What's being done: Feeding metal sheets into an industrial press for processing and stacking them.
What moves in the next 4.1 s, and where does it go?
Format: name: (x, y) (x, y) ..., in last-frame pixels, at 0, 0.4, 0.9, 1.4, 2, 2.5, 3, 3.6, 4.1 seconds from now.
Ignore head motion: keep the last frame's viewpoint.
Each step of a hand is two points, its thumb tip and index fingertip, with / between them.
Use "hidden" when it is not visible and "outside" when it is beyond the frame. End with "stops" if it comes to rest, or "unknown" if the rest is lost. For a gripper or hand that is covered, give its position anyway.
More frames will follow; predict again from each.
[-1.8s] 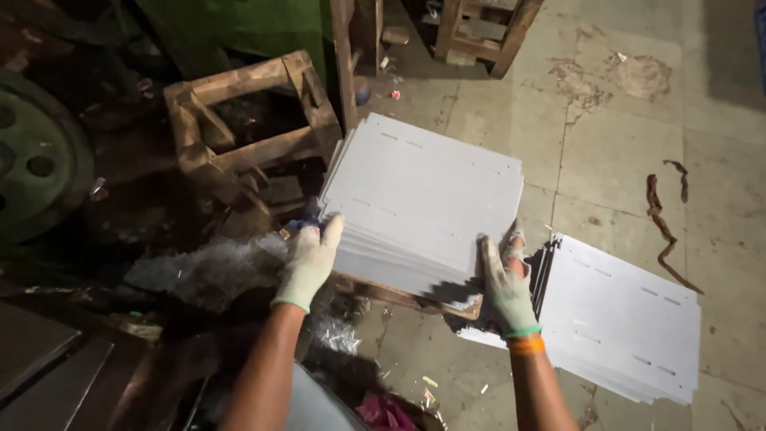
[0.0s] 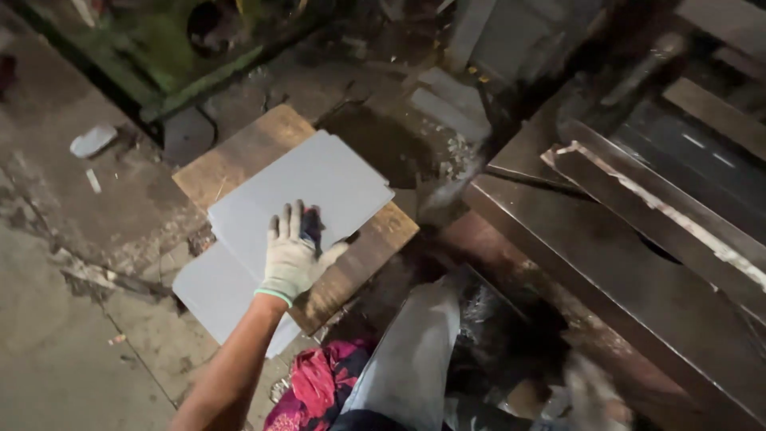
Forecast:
grey metal sheet: (299, 210) (290, 210) (285, 208) (282, 207) (275, 221) (273, 221) (269, 229) (265, 226) (266, 234)
left hand: (345, 244)/(308, 203) (340, 261)/(309, 217) (336, 260)/(306, 217) (330, 269)/(294, 224) (325, 279)/(294, 232) (325, 278)/(295, 234) (318, 283)/(289, 238) (319, 285)/(286, 239) (310, 292)/(282, 246)

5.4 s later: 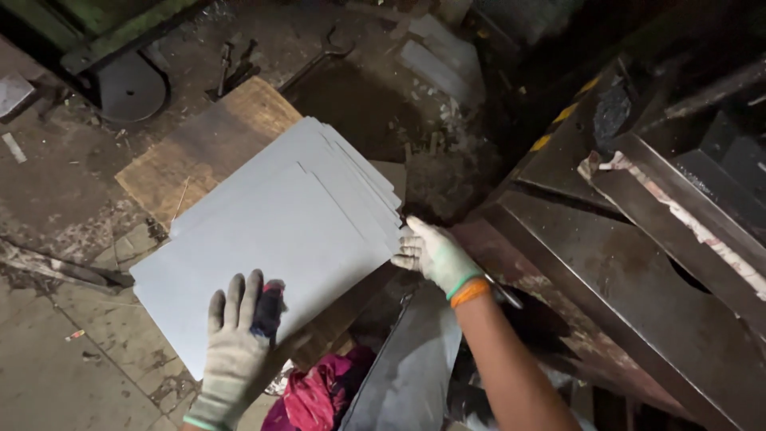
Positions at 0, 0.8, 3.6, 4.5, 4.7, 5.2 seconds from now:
stack of plain metal sheets: (287, 221) (286, 224) (563, 403) stops
grey metal sheet: (254, 266) (251, 271) outside outside outside (653, 424)
grey metal sheet: hidden hidden (422, 275) (281, 303) (280, 295) (717, 369)
left hand: (308, 331)/(273, 279) (306, 333)/(272, 280) outside/(754, 280) (337, 317)/(315, 280) (283, 297)/(277, 289) (579, 327)/(543, 329)
right hand: (413, 217)/(403, 226) (404, 221)/(404, 218) (481, 392)/(476, 381) outside outside outside/(598, 404)

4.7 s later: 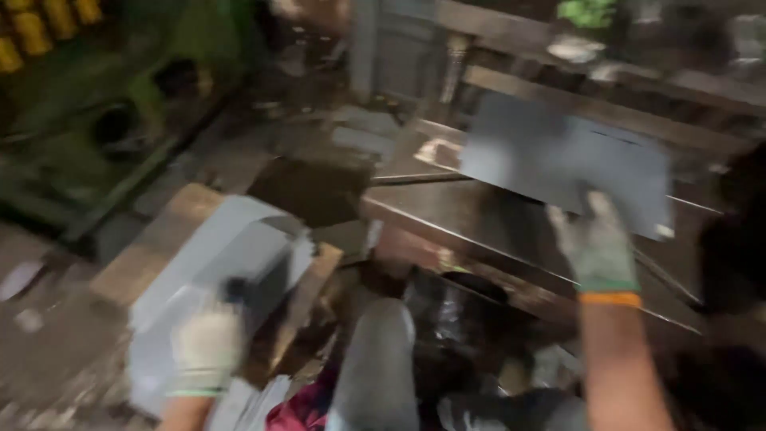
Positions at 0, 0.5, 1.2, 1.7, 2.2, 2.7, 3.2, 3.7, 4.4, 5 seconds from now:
grey metal sheet: (565, 162) (557, 323) (494, 338) (498, 341) (484, 264) (569, 173) (576, 169) (570, 169) (510, 253) (505, 252)
grey metal sheet: (215, 305) (473, 223) (578, 167) (573, 175) (582, 165) (487, 326) (486, 335) (506, 309) (578, 157) (571, 163)
left hand: (227, 314)/(222, 311) (398, 237)/(389, 253) (537, 174)/(537, 182) (542, 178)/(535, 189) (428, 239)/(427, 239) (540, 186)/(531, 189) (548, 184)/(544, 186) (495, 259)/(483, 257) (544, 175)/(531, 180) (547, 177)/(535, 189)
right hand: (591, 193)/(582, 183) (536, 346)/(531, 334) (521, 391)/(527, 368) (519, 399)/(523, 378) (607, 208)/(571, 202) (526, 380)/(528, 356) (517, 394)/(520, 372) (577, 349)/(563, 326) (556, 308)/(545, 290) (523, 304)/(509, 292)

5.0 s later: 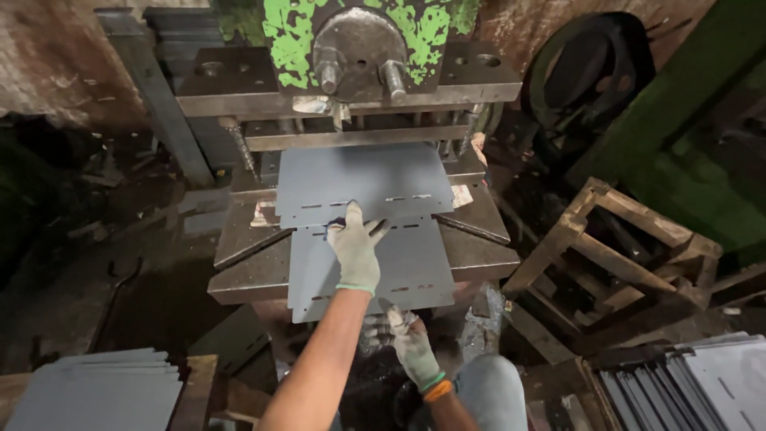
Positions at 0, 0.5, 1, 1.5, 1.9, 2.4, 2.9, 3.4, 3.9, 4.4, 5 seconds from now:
grey metal sheet: (364, 184) (373, 192) (383, 199) (380, 278) stops
grey metal sheet: hidden outside outside (159, 334) (365, 201) (376, 203) (380, 204) (380, 229) (388, 346) (381, 361) (385, 352)
grey metal sheet: hidden hidden hidden hidden hidden hidden outside outside (325, 242) (372, 204) (373, 215)
left hand: (353, 203)/(354, 214) (341, 225)/(346, 232) outside (112, 410)/(120, 401) (341, 225)/(340, 233) (354, 218)/(358, 227) (253, 346)/(248, 354) outside (295, 269)/(298, 271) (356, 222)/(356, 231) (351, 317)/(345, 306)
right hand: (395, 312)/(382, 307) (418, 237)/(402, 241) (393, 247)/(384, 244) (399, 341)/(393, 325) (399, 330)/(388, 319) (396, 362)/(387, 356) (425, 210)/(400, 218) (402, 259)/(397, 250) (422, 386)/(424, 372) (417, 409)/(417, 385) (459, 379)/(444, 358)

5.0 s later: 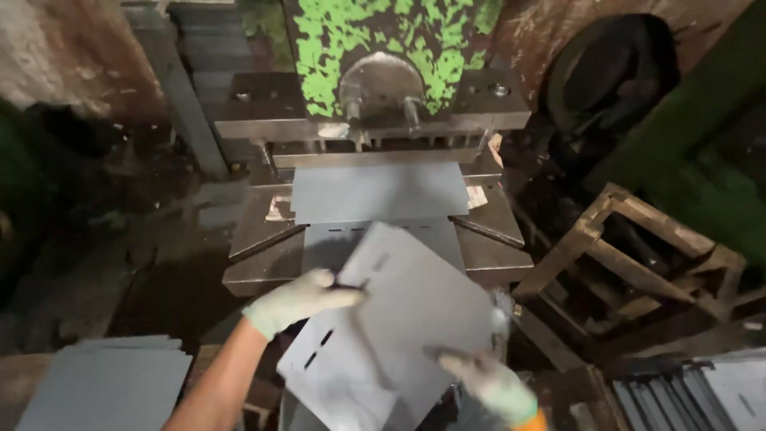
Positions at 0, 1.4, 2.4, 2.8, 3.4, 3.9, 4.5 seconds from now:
grey metal sheet: (385, 329) (375, 185) (376, 275) (384, 276) (384, 276) (384, 276) hidden
grey metal sheet: (379, 192) (387, 342) (355, 196) (375, 188) (382, 200) (385, 189) (384, 282)
grey metal sheet: hidden hidden hidden hidden (96, 406) (96, 406) outside
left hand: (353, 287)/(349, 280) (370, 202)/(371, 212) (322, 220)/(325, 234) (363, 207)/(365, 215) (368, 215)/(368, 219) (202, 364)/(158, 379) outside
right hand: (457, 359)/(443, 341) (434, 391)/(432, 371) (423, 306)/(407, 297) (419, 331)/(408, 323) (425, 329)/(404, 321) (416, 214)/(404, 217) (413, 334)/(401, 315)

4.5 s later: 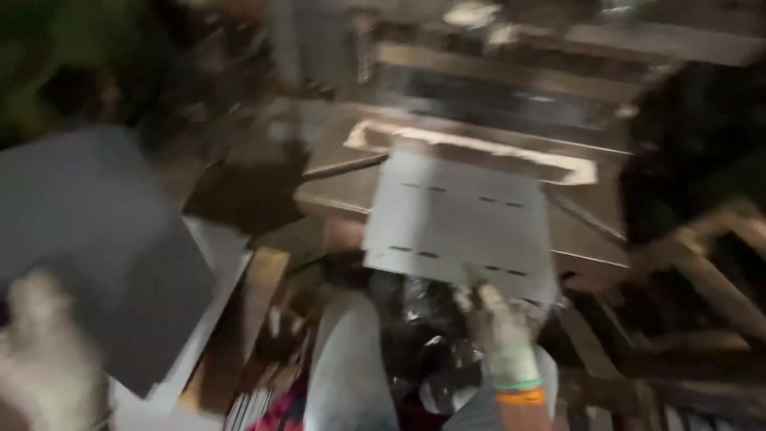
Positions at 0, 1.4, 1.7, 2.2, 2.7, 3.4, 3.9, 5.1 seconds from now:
grey metal sheet: (96, 257) (490, 148) (484, 151) (476, 190) (473, 283) (469, 304) (449, 281) (494, 142)
grey metal sheet: hidden (154, 327) (154, 327) (152, 327) (461, 146) (486, 138) (495, 142) (446, 320)
left hand: (86, 307)/(99, 313) (444, 160)/(445, 165) (340, 243)/(324, 245) (145, 336)/(150, 337) (421, 168)/(418, 177) (453, 147)/(448, 160) (408, 234)/(415, 241) (473, 157)/(464, 165)
right hand: (485, 285)/(474, 264) (518, 237)/(490, 223) (529, 160)/(497, 157) (512, 236)/(510, 217) (502, 333)/(496, 315) (505, 354)/(495, 333) (534, 260)/(514, 242) (488, 371)/(491, 347)

